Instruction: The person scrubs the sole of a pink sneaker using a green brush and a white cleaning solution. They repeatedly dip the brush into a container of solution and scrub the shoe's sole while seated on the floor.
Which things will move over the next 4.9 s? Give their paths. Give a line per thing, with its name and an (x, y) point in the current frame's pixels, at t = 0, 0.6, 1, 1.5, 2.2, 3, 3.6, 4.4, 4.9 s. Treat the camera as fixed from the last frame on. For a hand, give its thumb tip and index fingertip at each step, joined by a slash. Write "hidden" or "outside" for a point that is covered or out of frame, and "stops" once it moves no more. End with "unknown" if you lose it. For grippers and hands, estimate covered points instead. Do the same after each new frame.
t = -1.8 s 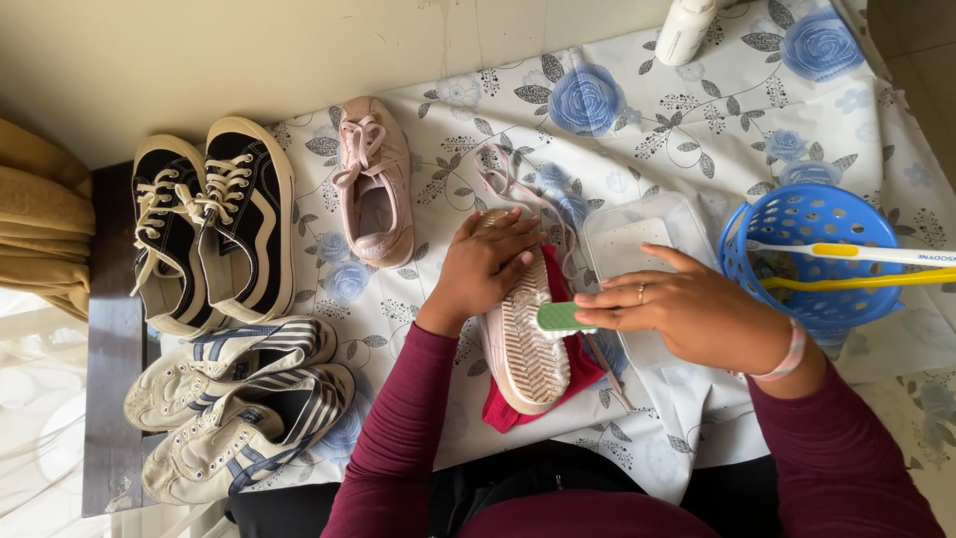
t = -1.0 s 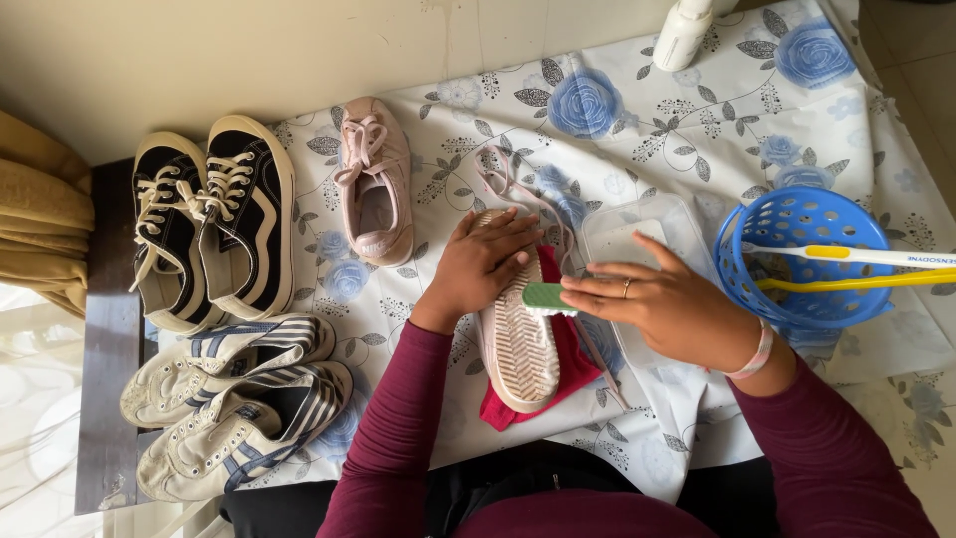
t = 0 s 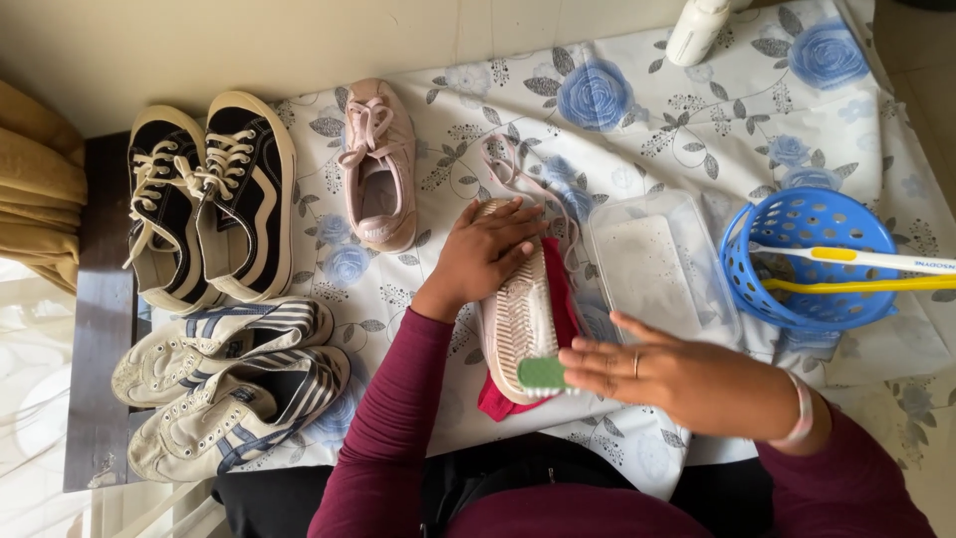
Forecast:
green scrub brush: (548, 374) (551, 359) (539, 353) (535, 334) (527, 364) (523, 307) (511, 360) (527, 346) (528, 357)
right hand: (660, 367)/(568, 376) (658, 361)/(570, 362) (637, 355)/(556, 360) (628, 341)/(552, 343) (613, 367)/(545, 370) (601, 320)/(541, 316) (594, 355)/(532, 367) (611, 346)/(546, 354) (619, 353)/(550, 364)

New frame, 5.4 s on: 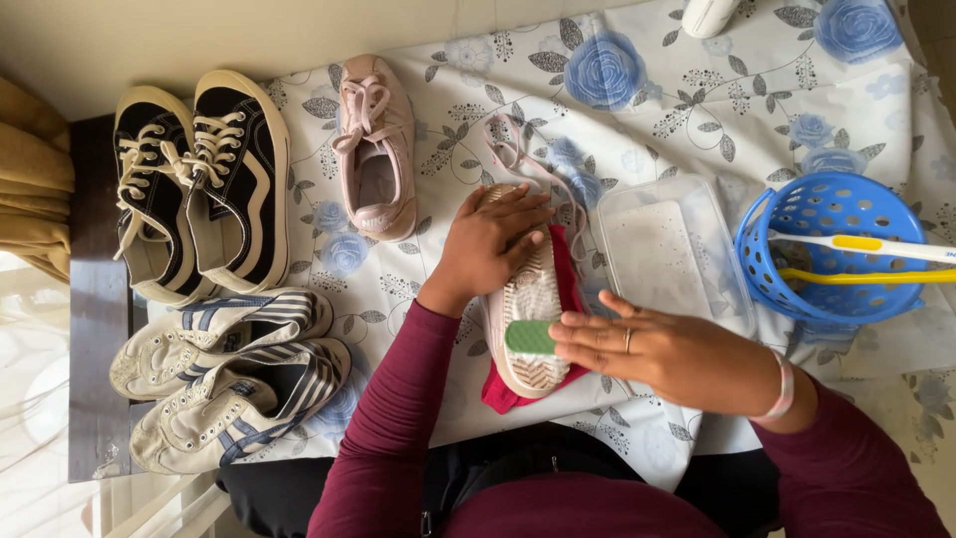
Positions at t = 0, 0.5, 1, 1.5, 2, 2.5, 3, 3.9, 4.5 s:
green scrub brush: (535, 338) (534, 340) (533, 360) (537, 335) (538, 361) (539, 329) (534, 347) (537, 336) (542, 342)
right hand: (630, 342)/(558, 350) (631, 345)/(557, 352) (632, 359)/(560, 372) (631, 349)/(557, 354) (637, 355)/(560, 375) (626, 341)/(559, 349) (609, 367)/(558, 367) (598, 374)/(562, 366) (600, 389)/(570, 383)

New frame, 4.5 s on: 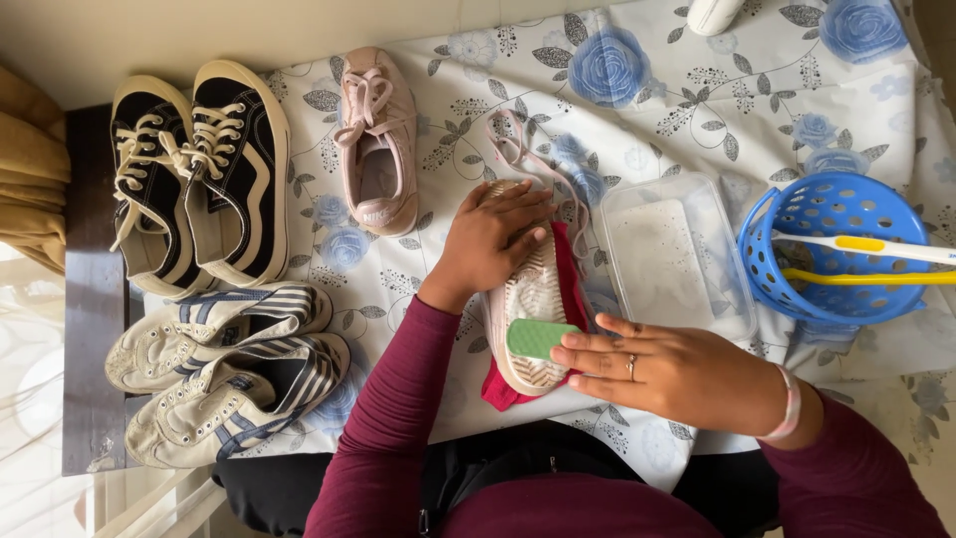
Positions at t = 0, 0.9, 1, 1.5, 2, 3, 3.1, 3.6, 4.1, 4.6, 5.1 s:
green scrub brush: (544, 339) (538, 363) (536, 351) (552, 352) (553, 323) (551, 346) (555, 344) (550, 351) (547, 343) (536, 329) (538, 320)
right hand: (602, 388)/(571, 381) (608, 401)/(582, 398) (607, 388)/(588, 390) (633, 360)/(631, 389) (629, 345)/(614, 369) (634, 367)/(574, 363) (645, 351)/(582, 358) (637, 365)/(574, 368) (646, 352)/(575, 370) (617, 346)/(556, 359) (617, 339)/(559, 352)

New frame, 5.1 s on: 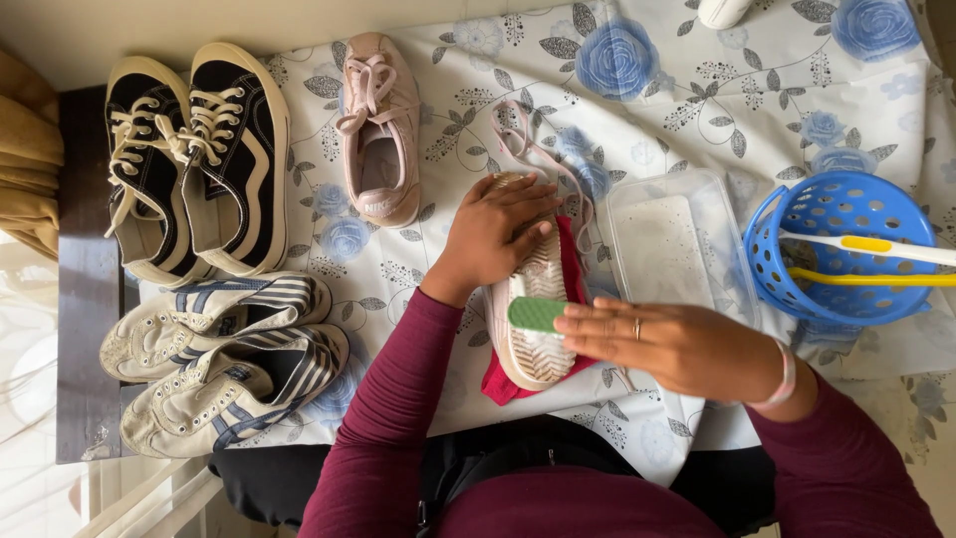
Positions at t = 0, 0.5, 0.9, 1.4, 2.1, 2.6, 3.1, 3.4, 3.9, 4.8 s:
green scrub brush: (542, 315) (552, 293) (556, 328) (562, 319) (576, 302) (573, 309) (550, 283) (552, 287) (561, 287) (562, 280)
right hand: (623, 336)/(564, 348) (630, 321)/(571, 326) (627, 377)/(577, 360) (639, 363)/(583, 354) (664, 333)/(595, 327) (658, 345)/(595, 339) (628, 320)/(572, 308) (628, 310)/(573, 297) (631, 296)/(594, 294) (625, 294)/(575, 281)

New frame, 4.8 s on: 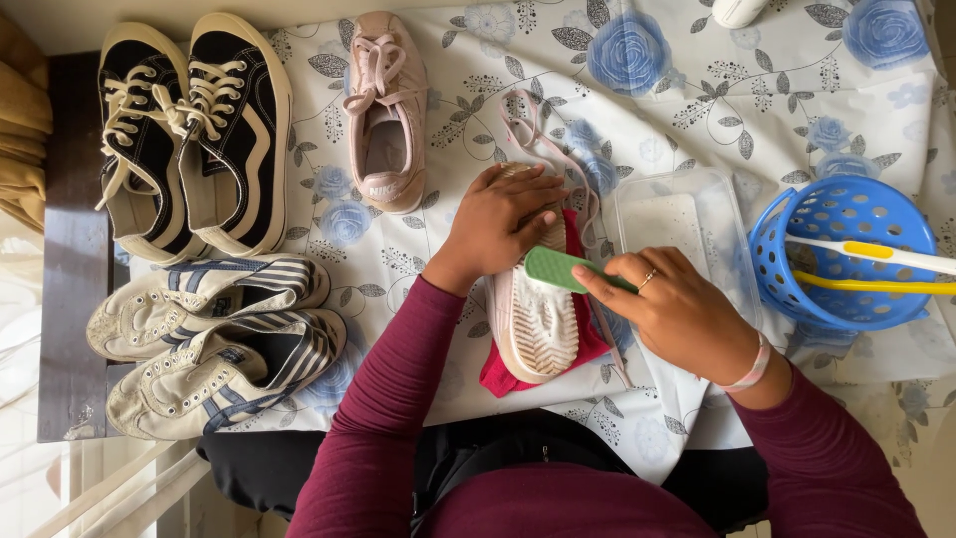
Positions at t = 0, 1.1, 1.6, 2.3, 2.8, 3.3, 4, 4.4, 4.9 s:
green scrub brush: (569, 273) (568, 338) (555, 265) (564, 296) (568, 328) (562, 313) (567, 271) (567, 283) (564, 290)
left hand: (557, 214)/(565, 195) (554, 212)/(566, 193) (541, 191)/(555, 179) stops
right hand: (632, 289)/(583, 275) (646, 342)/(585, 338) (621, 278)/(567, 265) (631, 298)/(579, 293) (639, 320)/(585, 324) (629, 312)/(577, 312) (633, 279)/(581, 269) (635, 290)/(579, 284) (633, 308)/(577, 296)

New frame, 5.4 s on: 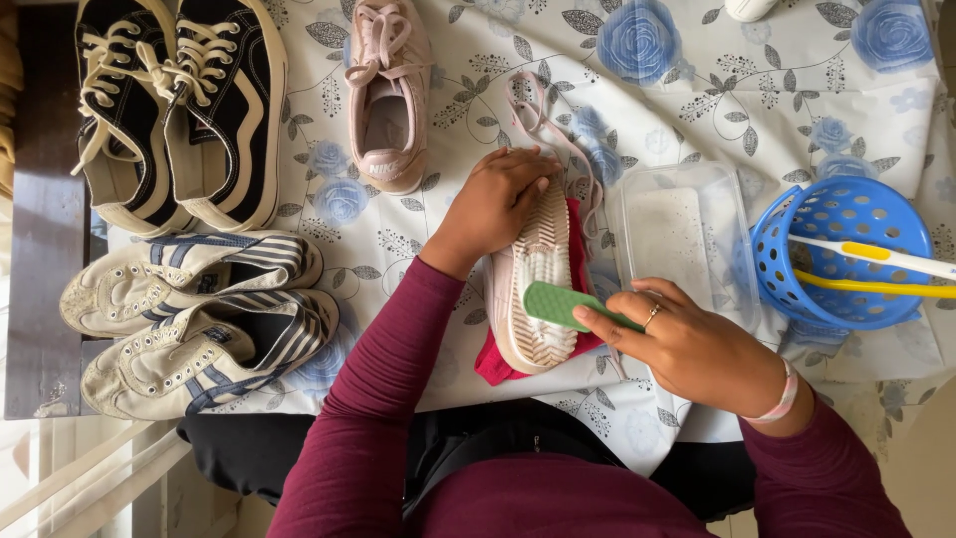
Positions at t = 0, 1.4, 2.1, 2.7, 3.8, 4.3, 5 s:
green scrub brush: (568, 309) (696, 242) (676, 239) (666, 241) (667, 243) (667, 243) (692, 230)
pink sneaker with ridged sole: (529, 272) (580, 279) (590, 264) (591, 264) (585, 270) stops
left hand: (547, 178)/(557, 170) (600, 264)/(616, 198) (612, 252)/(631, 193) (614, 248)/(633, 192) (614, 248)/(635, 199) stops
right hand: (641, 326)/(583, 313) (730, 287)/(713, 264) (712, 289)/(695, 264) (696, 288)/(679, 275) (698, 303)/(668, 266) (701, 308)/(671, 276) (696, 302)/(676, 306)

